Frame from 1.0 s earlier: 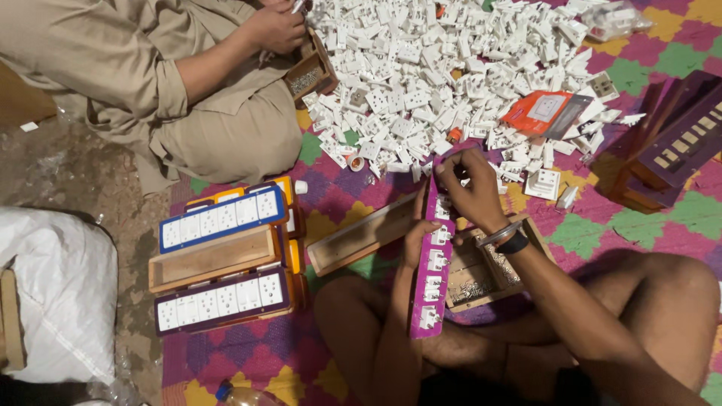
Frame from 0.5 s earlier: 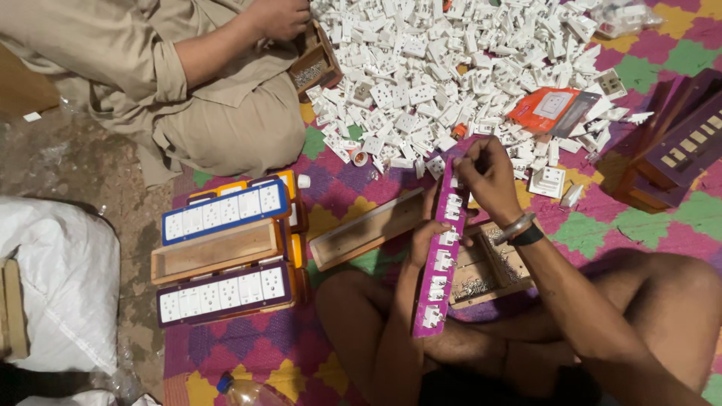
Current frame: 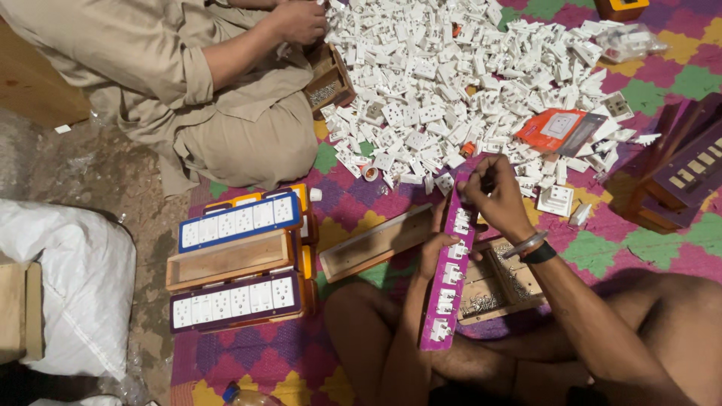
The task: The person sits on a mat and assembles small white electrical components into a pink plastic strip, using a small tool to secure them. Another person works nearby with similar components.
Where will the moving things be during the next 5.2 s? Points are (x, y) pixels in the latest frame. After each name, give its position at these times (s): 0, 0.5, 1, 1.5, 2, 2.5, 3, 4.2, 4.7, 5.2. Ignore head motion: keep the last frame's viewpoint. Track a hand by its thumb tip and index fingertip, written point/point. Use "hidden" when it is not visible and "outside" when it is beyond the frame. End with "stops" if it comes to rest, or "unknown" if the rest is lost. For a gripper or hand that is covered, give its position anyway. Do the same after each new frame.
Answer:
pink plastic strip with white switches: (451, 258) (454, 262) (453, 264) (456, 264) (457, 265) (459, 268) (459, 265) (464, 265) (460, 266) (456, 270)
left hand: (454, 237)/(454, 197) (457, 239)/(456, 192) (459, 241)/(459, 193) (463, 241)/(462, 192) (466, 243)/(465, 194) (469, 245)/(469, 196) (470, 246)/(472, 196) (474, 247)/(474, 197) (471, 249)/(469, 200) (465, 249)/(460, 201)
right hand: (466, 184)/(480, 173) (471, 184)/(485, 174) (470, 188)/(483, 177) (475, 192)/(485, 179) (481, 191)/(486, 182) (486, 194)/(491, 185) (485, 200)/(492, 188) (499, 198)/(506, 192) (547, 253)/(552, 256) (520, 263)/(529, 264)

